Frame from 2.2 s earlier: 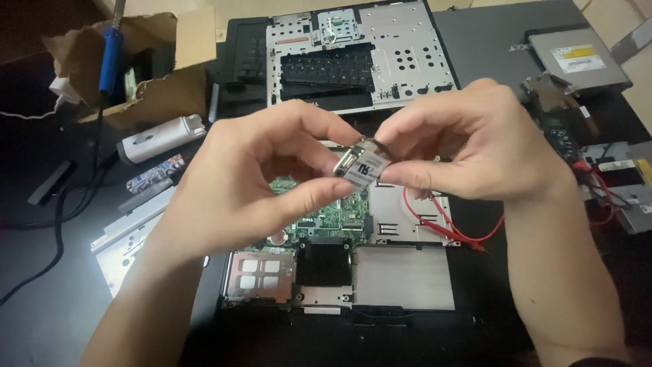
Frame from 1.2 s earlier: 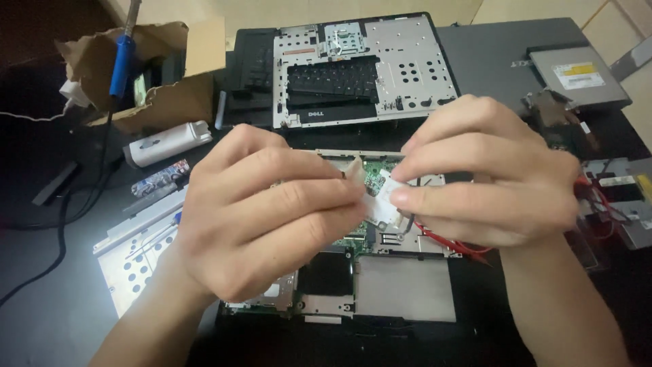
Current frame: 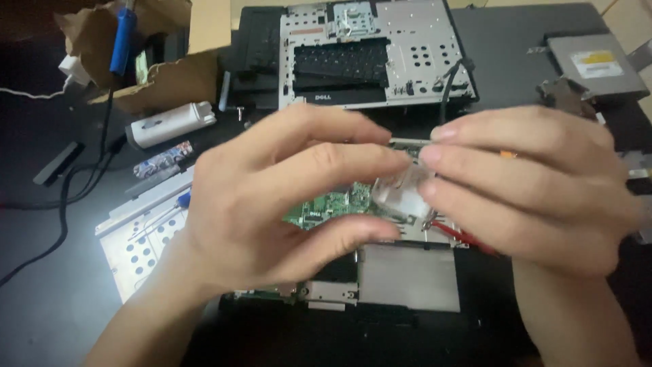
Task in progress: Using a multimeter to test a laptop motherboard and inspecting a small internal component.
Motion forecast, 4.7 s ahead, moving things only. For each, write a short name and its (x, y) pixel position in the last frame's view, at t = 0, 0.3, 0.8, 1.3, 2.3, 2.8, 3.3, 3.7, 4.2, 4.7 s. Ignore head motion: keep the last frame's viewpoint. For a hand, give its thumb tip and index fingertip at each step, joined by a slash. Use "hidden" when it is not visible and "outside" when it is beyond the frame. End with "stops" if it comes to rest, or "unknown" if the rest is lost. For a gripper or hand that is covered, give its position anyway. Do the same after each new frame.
small circuit card with white label and black cable: (402, 196) (403, 189) (393, 193) (398, 192) (392, 192) (393, 193) (381, 181) (394, 216) (401, 209) (393, 176)
left hand: (397, 237)/(399, 159) (402, 221)/(399, 182) (375, 192)/(365, 189) (379, 194)/(380, 188) (379, 192)/(389, 187) (373, 185)/(389, 181) (357, 179)/(385, 160) (381, 252)/(399, 146) (368, 167)/(368, 178) (355, 141)/(357, 153)
right hand: (435, 200)/(425, 185) (439, 194)/(426, 186) (396, 229)/(409, 195) (401, 209)/(410, 183) (417, 177)/(409, 187) (388, 209)/(415, 187) (414, 196)/(398, 181) (459, 215)/(419, 229) (433, 197)/(419, 146) (412, 180)/(401, 185)

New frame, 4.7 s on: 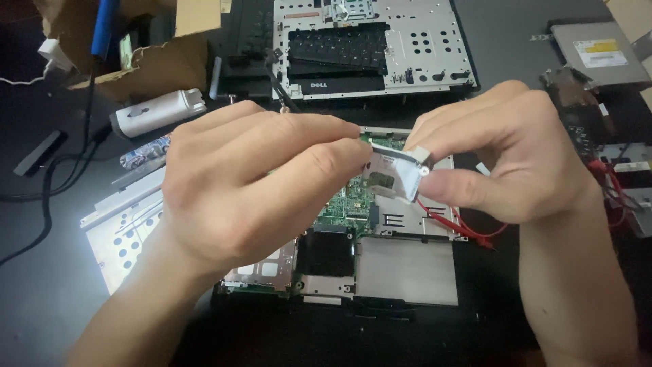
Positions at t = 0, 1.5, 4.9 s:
small circuit card with white label and black cable: (394, 172) (438, 105) (389, 125)
left hand: (354, 133)/(356, 146) (254, 218)/(259, 165) unknown
right hand: (414, 176)/(402, 181) (450, 76)/(464, 86) (405, 123)/(401, 114)

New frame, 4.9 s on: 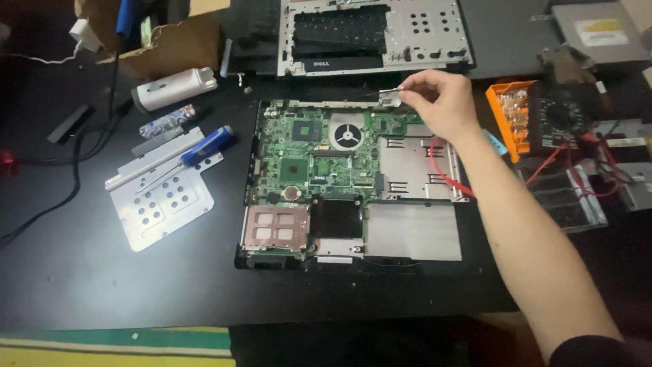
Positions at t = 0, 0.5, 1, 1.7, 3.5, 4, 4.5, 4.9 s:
small circuit card with white label and black cable: (390, 98) (391, 99) (390, 99) (391, 96) (387, 91) (397, 77) (393, 87) (388, 80)
colorful patterned lighter: (167, 121) (167, 121) (167, 121) (183, 123) hidden hidden hidden (261, 83)
right hand: (404, 95)/(401, 87) (402, 93)/(403, 92) (399, 94)/(398, 92) (401, 94)/(401, 87) (399, 90)/(392, 84) (409, 74)/(401, 69) (406, 77)/(405, 68) (411, 71)/(407, 24)

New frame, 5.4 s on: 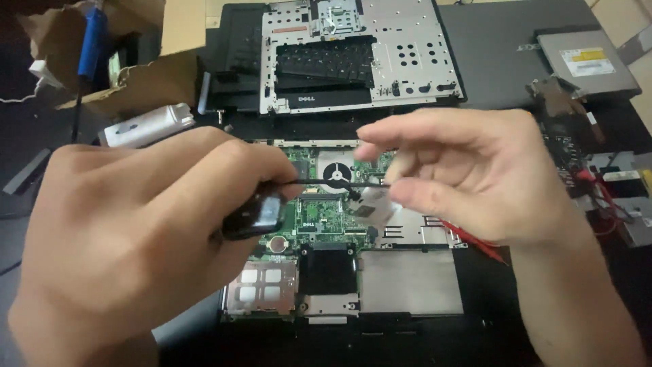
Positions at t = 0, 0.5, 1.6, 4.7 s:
small circuit card with white label and black cable: (375, 206) (363, 215) (353, 173) (427, 157)
colorful patterned lighter: (252, 213) (265, 226) (288, 206) hidden
left hand: (245, 181)/(274, 174) (239, 183)/(251, 185) (309, 209)/(278, 198) (149, 237)/(193, 202)
right hand: (387, 190)/(368, 132) (386, 215)/(368, 185) (357, 183)/(360, 142) (437, 154)/(447, 137)

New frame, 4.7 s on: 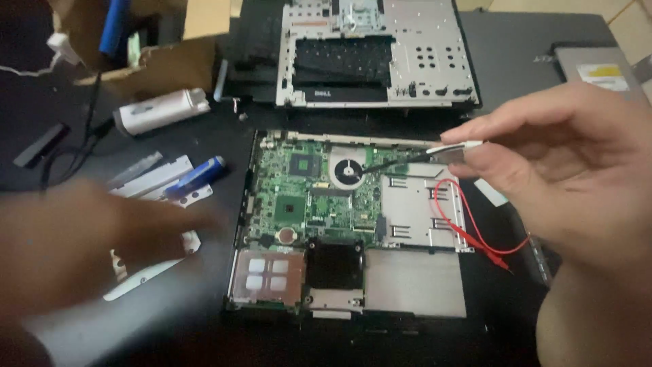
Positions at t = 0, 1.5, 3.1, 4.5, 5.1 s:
small circuit card with white label and black cable: (452, 152) (458, 155) (405, 111) (400, 116) (391, 138)
left hand: (163, 217)/(207, 187) (107, 127)/(118, 131) (141, 115)/(139, 107) (154, 136)/(143, 109) (371, 132)/(376, 131)
right hand: (462, 150)/(474, 133) (466, 153)/(487, 146) (414, 100)/(405, 96) (405, 118)/(405, 101) (388, 145)/(397, 127)

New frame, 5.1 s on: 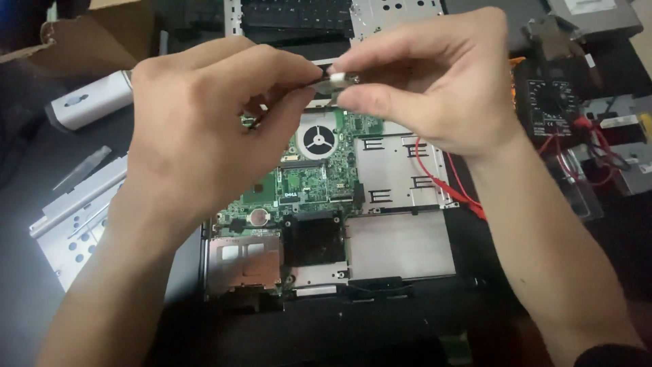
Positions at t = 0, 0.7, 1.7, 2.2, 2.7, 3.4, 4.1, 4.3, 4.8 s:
small circuit card with white label and black cable: (334, 84) (337, 103) (352, 152) (357, 158) (365, 163) (350, 165) (369, 203) (343, 226) (360, 186)
left hand: (307, 78)/(311, 76) (315, 114)/(325, 91) (345, 143)/(344, 142) (359, 175)/(361, 146) (367, 153)/(363, 152) (346, 151)/(349, 157) (353, 182)/(352, 179) (323, 191)/(334, 199) (352, 170)/(359, 176)
right hand: (334, 93)/(341, 69) (343, 94)/(342, 77) (359, 170)/(362, 137) (362, 172)/(366, 147) (363, 178)/(375, 155) (392, 140)/(393, 125) (370, 159)/(364, 141) (372, 146)/(365, 131) (373, 146)/(365, 127)

